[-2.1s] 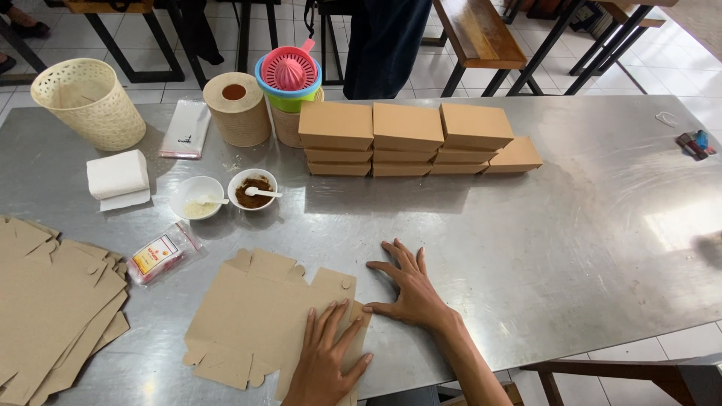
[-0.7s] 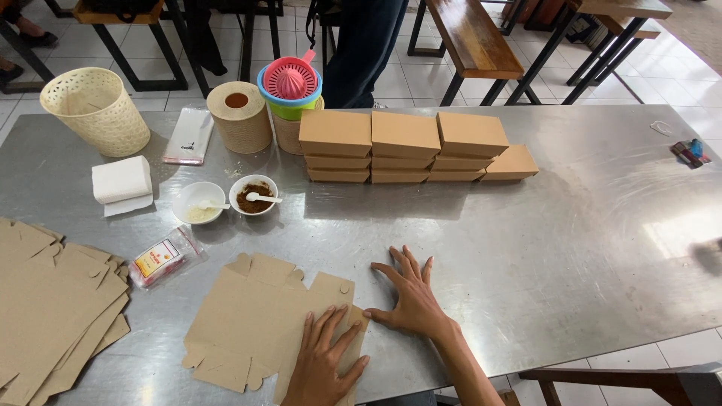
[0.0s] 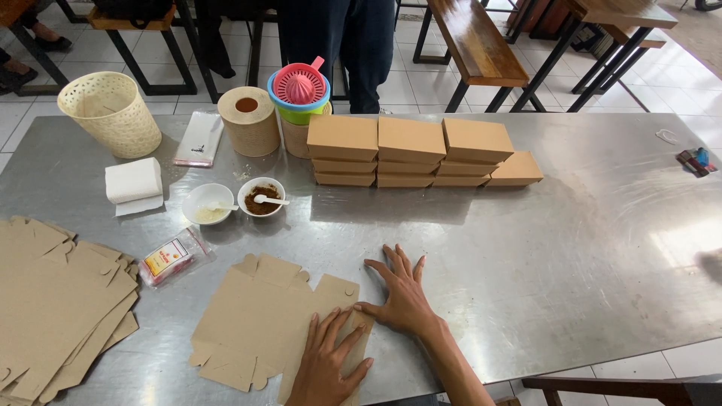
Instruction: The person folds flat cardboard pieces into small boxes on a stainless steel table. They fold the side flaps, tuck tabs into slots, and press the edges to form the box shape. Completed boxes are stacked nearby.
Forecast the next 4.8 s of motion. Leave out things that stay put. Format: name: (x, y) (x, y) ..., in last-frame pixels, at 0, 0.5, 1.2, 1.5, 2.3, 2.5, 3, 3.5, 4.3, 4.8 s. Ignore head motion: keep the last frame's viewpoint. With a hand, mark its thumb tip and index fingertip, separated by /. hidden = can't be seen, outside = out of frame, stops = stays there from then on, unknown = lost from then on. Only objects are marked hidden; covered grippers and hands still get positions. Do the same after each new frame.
left hand: (372, 359)/(365, 325) (371, 358)/(366, 323) (373, 355)/(369, 325) (373, 356)/(369, 325) (373, 357)/(369, 325) (373, 357)/(369, 325) (375, 360)/(369, 325) outside/(365, 332) outside/(351, 378) (365, 373)/(370, 365)
right hand: (354, 307)/(365, 262) (368, 316)/(379, 269) (360, 308)/(368, 260) (359, 307)/(366, 260) (376, 318)/(386, 270) (366, 314)/(379, 267) (359, 309)/(372, 264) (376, 318)/(388, 271) (382, 308)/(386, 282) (413, 348)/(408, 341)

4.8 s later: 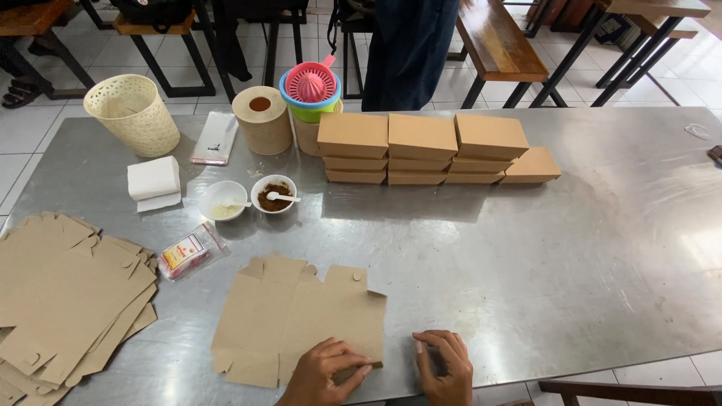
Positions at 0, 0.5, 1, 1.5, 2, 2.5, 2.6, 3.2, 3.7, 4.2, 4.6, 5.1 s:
flat brown cardboard box blank: (300, 326) (313, 332) stops
left hand: (371, 367)/(375, 360) (397, 329)/(394, 318) (392, 323)/(392, 303) stops
right hand: (419, 344)/(414, 337) (411, 327)/(414, 323) (404, 330)/(410, 311) (392, 335)/(406, 303) (404, 332)/(409, 303) (392, 337)/(408, 302) (390, 338)/(408, 302) (405, 333)/(408, 303) (392, 338)/(407, 302) (395, 338)/(405, 312) (406, 333)/(406, 312) (397, 335)/(405, 314)

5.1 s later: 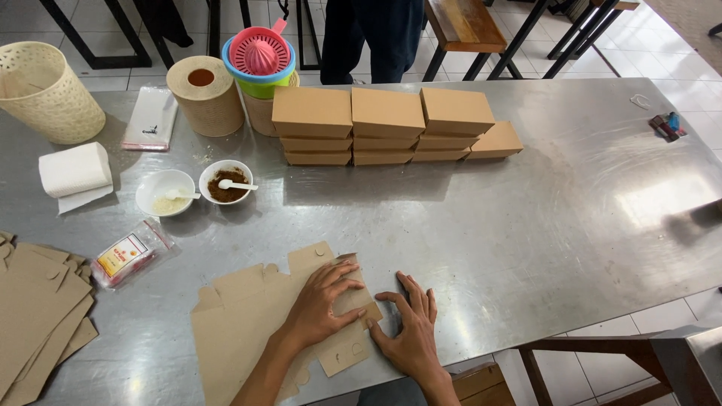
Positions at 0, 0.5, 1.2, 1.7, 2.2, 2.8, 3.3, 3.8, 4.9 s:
flat brown cardboard box blank: (284, 324) (284, 323) (286, 324) (286, 320) (286, 321) (286, 322) (282, 327) (277, 331) (264, 334)
left hand: (364, 312)/(364, 290) (361, 304)/(363, 290) (361, 305)/(362, 291) (364, 306)/(364, 289) (362, 305)/(364, 290) (359, 297)/(361, 279) (338, 257)/(347, 249) (316, 260)/(322, 257) (320, 294)/(322, 276)
right hand: (370, 322)/(377, 300) (377, 317)/(377, 298) (365, 326)/(375, 299) (376, 321)/(376, 298) (370, 323)/(376, 299) (376, 319)/(372, 300) (380, 325)/(377, 318) (372, 333)/(372, 312) (347, 349)/(339, 345)

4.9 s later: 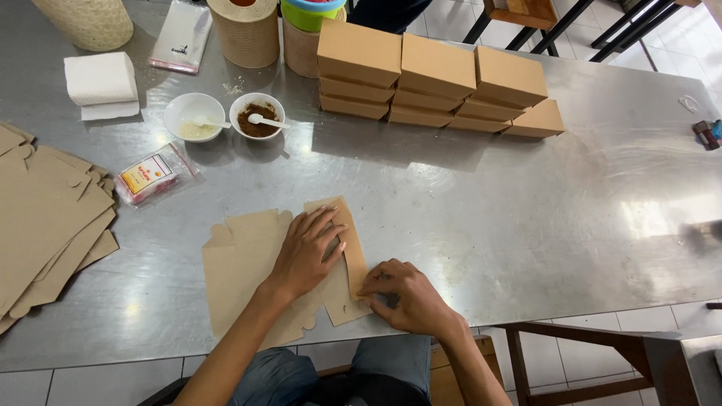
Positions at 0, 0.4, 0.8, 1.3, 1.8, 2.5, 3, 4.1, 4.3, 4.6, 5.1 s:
left hand: (342, 243)/(344, 227) (349, 265)/(347, 242) (347, 291)/(346, 245) (348, 289)/(347, 243) (350, 291)/(346, 244) (349, 290)/(348, 240) (349, 290)/(346, 240) (349, 290)/(346, 240) (350, 290)/(343, 233) (349, 258)/(336, 228) (360, 231)/(369, 218)
right hand: (365, 299)/(357, 294) (362, 297)/(354, 288) (356, 296)/(354, 272) (349, 300)/(347, 243) (345, 300)/(344, 235) (349, 308)/(340, 230) (338, 303)/(341, 230) (346, 303)/(344, 233) (338, 303)/(342, 233) (336, 302)/(344, 237) (340, 300)/(354, 282)

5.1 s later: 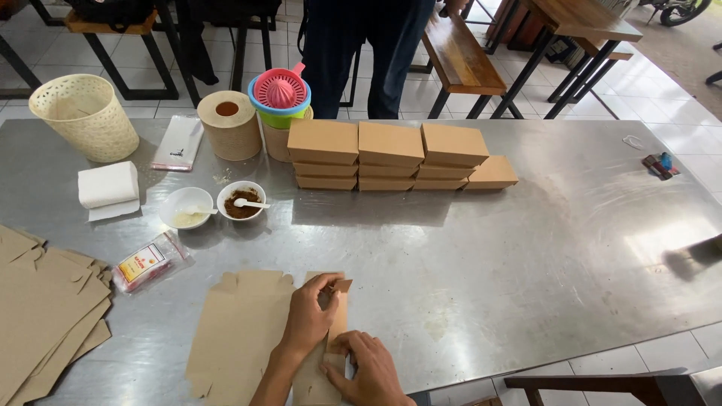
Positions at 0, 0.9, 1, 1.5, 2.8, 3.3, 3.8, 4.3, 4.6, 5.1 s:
left hand: (338, 295)/(345, 281) (333, 342)/(340, 334) (333, 343)/(339, 334) (335, 341)/(338, 334) (335, 343)/(338, 336) (348, 341)/(349, 326) unknown
right hand: (324, 368)/(337, 346) (337, 328)/(339, 323) (340, 326)/(339, 323) (345, 319)/(348, 316) (335, 323)/(347, 314) (351, 313)/(345, 315) (350, 329)/(343, 315) (333, 319)/(345, 313) (333, 318)/(347, 312) (346, 326)/(343, 315)

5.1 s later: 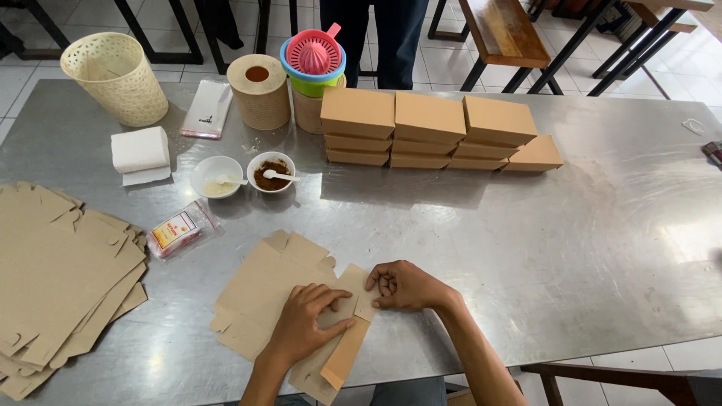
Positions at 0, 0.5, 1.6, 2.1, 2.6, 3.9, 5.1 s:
flat brown cardboard box blank: (293, 311) (293, 312) (300, 290) (298, 293) (296, 292) (300, 293) (310, 294)
left hand: (353, 321)/(352, 296) (356, 328)/(356, 312) (351, 232)/(343, 240) (367, 299)/(352, 257) (361, 301)/(352, 258) (359, 295)/(355, 256) (345, 264)/(363, 235)
right hand: (374, 305)/(371, 295) (361, 303)/(370, 290) (414, 321)/(408, 300) (378, 311)/(381, 307) (370, 307)/(378, 291) (357, 310)/(374, 286) (388, 313)/(397, 303)

